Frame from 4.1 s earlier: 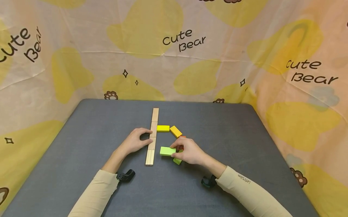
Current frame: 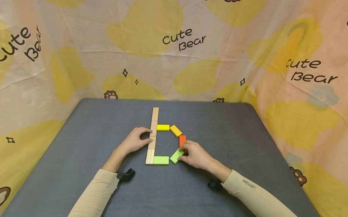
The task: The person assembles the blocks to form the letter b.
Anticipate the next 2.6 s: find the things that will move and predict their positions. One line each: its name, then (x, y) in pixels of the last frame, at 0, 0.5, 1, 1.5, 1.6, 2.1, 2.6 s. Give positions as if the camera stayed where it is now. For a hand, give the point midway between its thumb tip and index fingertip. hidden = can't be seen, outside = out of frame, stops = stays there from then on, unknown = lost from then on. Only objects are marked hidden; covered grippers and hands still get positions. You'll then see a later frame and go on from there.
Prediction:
right hand: (176, 156) (176, 154) (180, 145) (181, 140) stops

